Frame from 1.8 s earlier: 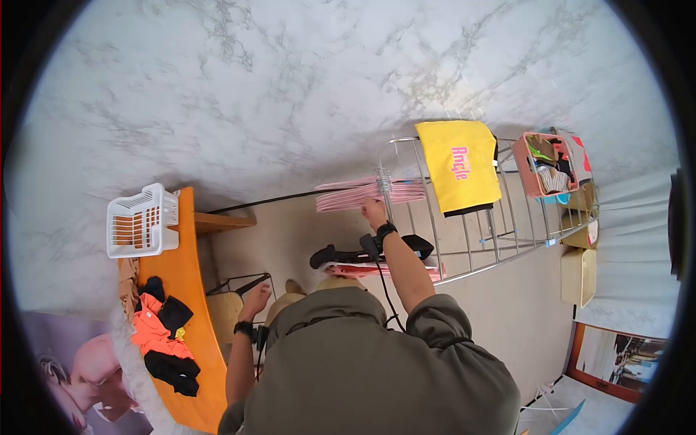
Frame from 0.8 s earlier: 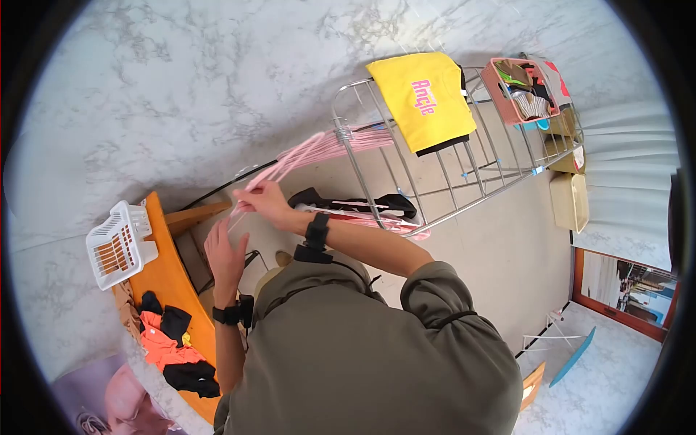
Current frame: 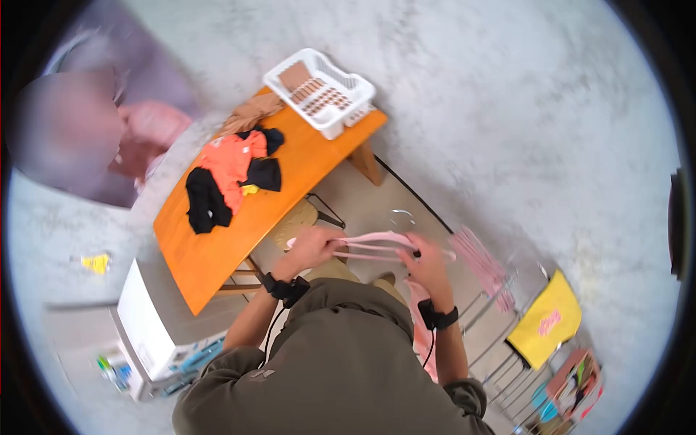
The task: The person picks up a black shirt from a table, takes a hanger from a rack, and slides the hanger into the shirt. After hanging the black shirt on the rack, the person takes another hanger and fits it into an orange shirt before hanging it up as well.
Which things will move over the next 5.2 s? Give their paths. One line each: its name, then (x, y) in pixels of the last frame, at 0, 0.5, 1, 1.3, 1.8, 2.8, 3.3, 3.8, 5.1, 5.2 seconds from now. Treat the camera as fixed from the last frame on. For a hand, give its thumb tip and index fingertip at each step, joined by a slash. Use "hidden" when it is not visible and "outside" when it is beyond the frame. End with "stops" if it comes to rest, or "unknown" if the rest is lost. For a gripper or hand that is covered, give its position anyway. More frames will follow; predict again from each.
pink plastic hanger: (375, 244) (302, 223) (248, 203) (232, 192) (224, 166) (142, 120) (144, 140) (194, 146) (327, 195) (327, 191)
orange shirt: (234, 154) (234, 154) (234, 154) (234, 154) (236, 156) (198, 146) (223, 177) (251, 189) (375, 253) (372, 244)
left hand: (342, 243)/(344, 241) (289, 225)/(290, 221) (251, 203)/(255, 198) (237, 192)/(241, 189) (239, 176)/(228, 174) (158, 130)/(151, 125) (158, 154)/(154, 134) (209, 164)/(207, 146) (326, 232)/(326, 224) (327, 230)/(326, 223)
right hand: (402, 247)/(408, 234) (331, 226)/(336, 223) (258, 196)/(262, 194) (244, 182)/(243, 173) (274, 191)/(272, 191) (293, 219)/(294, 217) (258, 180)/(263, 173) (271, 217)/(273, 205) (422, 278)/(428, 249) (414, 270)/(414, 242)

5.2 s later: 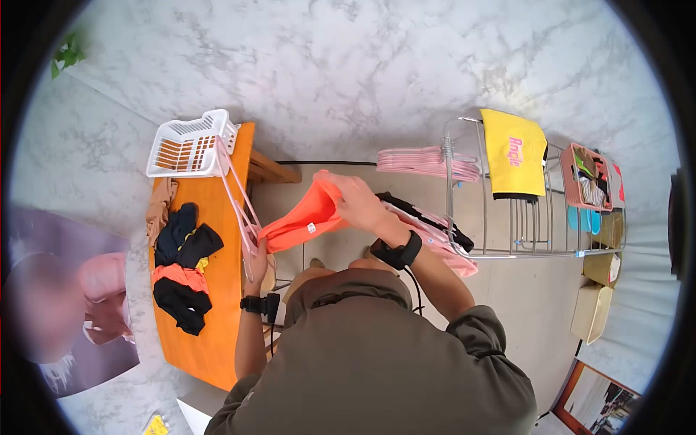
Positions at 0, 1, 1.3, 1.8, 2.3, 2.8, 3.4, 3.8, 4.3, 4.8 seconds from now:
pink plastic hanger: (239, 207) (202, 202) (220, 192) (208, 197) (238, 192) (258, 195) (262, 224) (279, 229) (276, 234) (259, 247)
orange shirt: (307, 215) (233, 217) (229, 217) (222, 209) (237, 213) (263, 211) (281, 225) (285, 238) (274, 244) (263, 241)
left hand: (264, 235)/(259, 230) (216, 222)/(217, 212) (234, 215)/(238, 207) (228, 215)/(234, 206) (261, 218)/(262, 214) (256, 227)/(260, 226) (250, 247)/(252, 249) (257, 253)/(256, 252) (263, 252)/(262, 249) (252, 254)/(250, 249)
right hand: (341, 199)/(319, 178) (266, 201)/(249, 170) (258, 210)/(236, 181) (261, 203)/(236, 162) (254, 216)/(227, 175) (303, 182)/(284, 143) (347, 165)/(333, 151) (340, 187)/(327, 183) (301, 215)/(286, 216) (272, 242)/(273, 236)

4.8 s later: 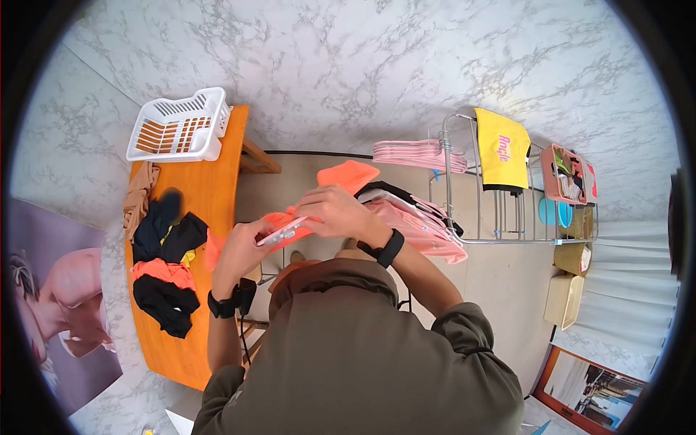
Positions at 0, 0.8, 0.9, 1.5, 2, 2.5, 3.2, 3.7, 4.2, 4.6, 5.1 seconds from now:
pink plastic hanger: (285, 231) (320, 198) (317, 196) (301, 192) (308, 196) (317, 190) (307, 197) (308, 184) (312, 188) (305, 195) (286, 208)
orange shirt: (299, 221) (304, 228) (297, 228) (287, 211) (280, 220) (262, 229) (274, 229) (255, 231) (254, 227) (256, 227) (279, 233)
left hand: (274, 239)/(270, 233) (248, 238)/(245, 234) (244, 236)/(241, 232) (228, 232)/(229, 223) (228, 230)/(222, 217) (192, 249)/(194, 241) (222, 242)/(215, 227) (198, 240)/(197, 237) (192, 244)/(193, 243) (188, 240)/(186, 235) (227, 239)/(224, 232)
right hand: (304, 224)/(304, 217) (331, 195)/(349, 191) (331, 194)/(348, 191) (323, 192)/(328, 182) (325, 194)/(331, 190) (342, 182)/(352, 182) (327, 190)/(337, 190) (328, 177)/(337, 182) (329, 184)/(338, 186) (325, 188)/(338, 188) (317, 194)/(316, 191)

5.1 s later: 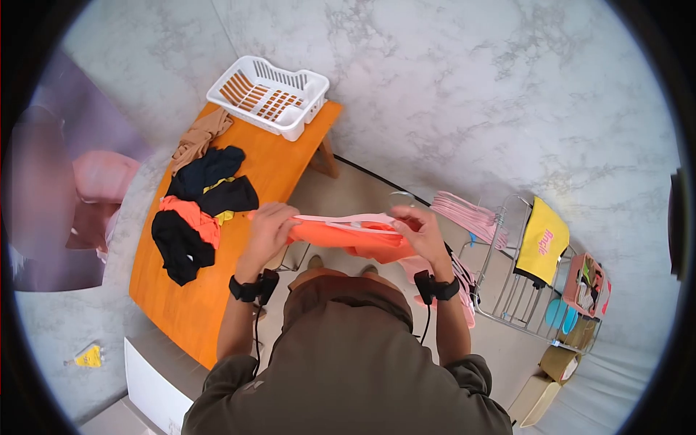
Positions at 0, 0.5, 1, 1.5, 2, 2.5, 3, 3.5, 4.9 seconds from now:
pink plastic hanger: (364, 221) (329, 206) (317, 189) (384, 175) (445, 215) (472, 258) (458, 264) hidden hidden
orange shirt: (348, 239) (340, 227) (348, 209) (404, 209) (456, 227) (479, 264) (465, 265) (455, 258) (448, 248)
left hand: (297, 223)/(296, 215) (261, 214)/(257, 211) (254, 202)/(250, 197) (313, 176)/(308, 170) (401, 202)/(404, 198) (442, 249)/(445, 243) (434, 256)/(442, 253) (419, 256)/(429, 250) (326, 260)/(325, 247)
right hand: (396, 221)/(394, 218) (423, 225)/(422, 216) (438, 222)/(439, 218) (443, 246)/(452, 235) (446, 268)/(446, 266) (447, 282)/(446, 281) (442, 280)/(442, 279) (460, 250)/(457, 248) (442, 217)/(442, 220)

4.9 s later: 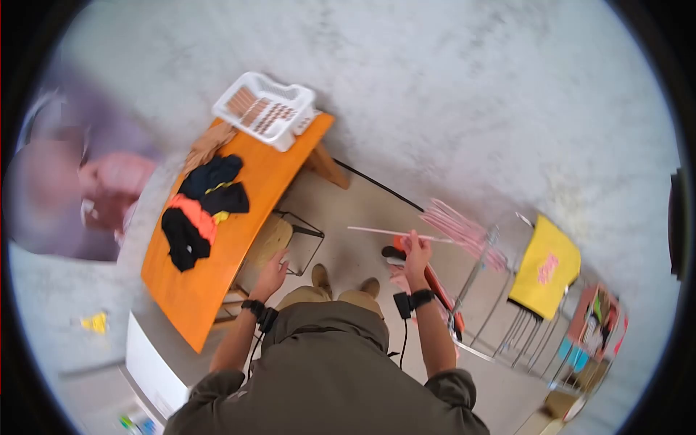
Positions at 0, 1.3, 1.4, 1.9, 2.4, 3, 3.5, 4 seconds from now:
pink plastic hanger: (402, 234) (169, 266) (171, 281) (188, 314) (170, 295) (163, 274) (168, 307) (169, 310)
black shirt with white print: (185, 239) (185, 239) (185, 239) (182, 241) (179, 245) (206, 249) (194, 257) (195, 259)
left hand: (287, 263)/(288, 251) (176, 294)/(175, 293) (178, 307)/(177, 306) (194, 337)/(195, 337) (179, 322)/(181, 323) (171, 303)/(173, 303) (184, 334)/(184, 334) (184, 336)/(187, 336)
right hand: (414, 232)/(415, 236) (231, 233)/(233, 231) (235, 237)/(238, 235) (204, 254)/(202, 247) (212, 245)/(215, 241) (250, 238)/(249, 227) (208, 276)/(202, 275) (199, 253)/(197, 248)

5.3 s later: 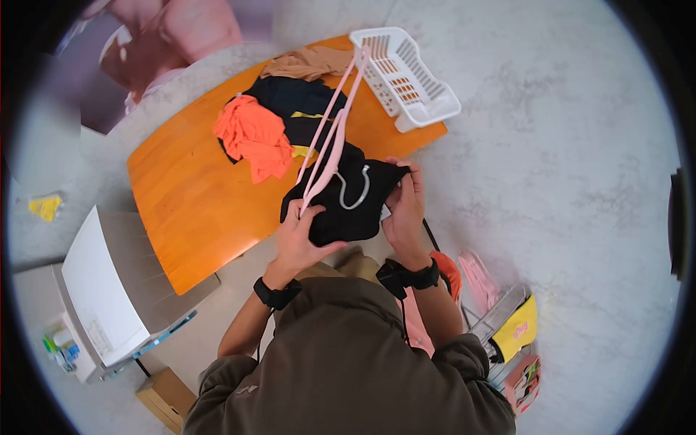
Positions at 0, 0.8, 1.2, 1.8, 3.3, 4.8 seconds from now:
pink plastic hanger: (332, 136) (537, 209) (552, 223) (537, 200) (442, 133) (442, 204)
black shirt with white print: (346, 199) (542, 330) (544, 343) (556, 332) (571, 281) (552, 263)
left hand: (344, 243)/(321, 209) (499, 248)/(499, 243) (509, 256)/(514, 249) (497, 240)/(494, 239) (454, 182)/(456, 187) (413, 196)/(410, 197)
right hand: (405, 171)/(399, 165) (491, 269)/(501, 250) (499, 284)/(500, 275) (517, 272)/(515, 273) (507, 235)/(506, 216) (513, 242)/(515, 224)

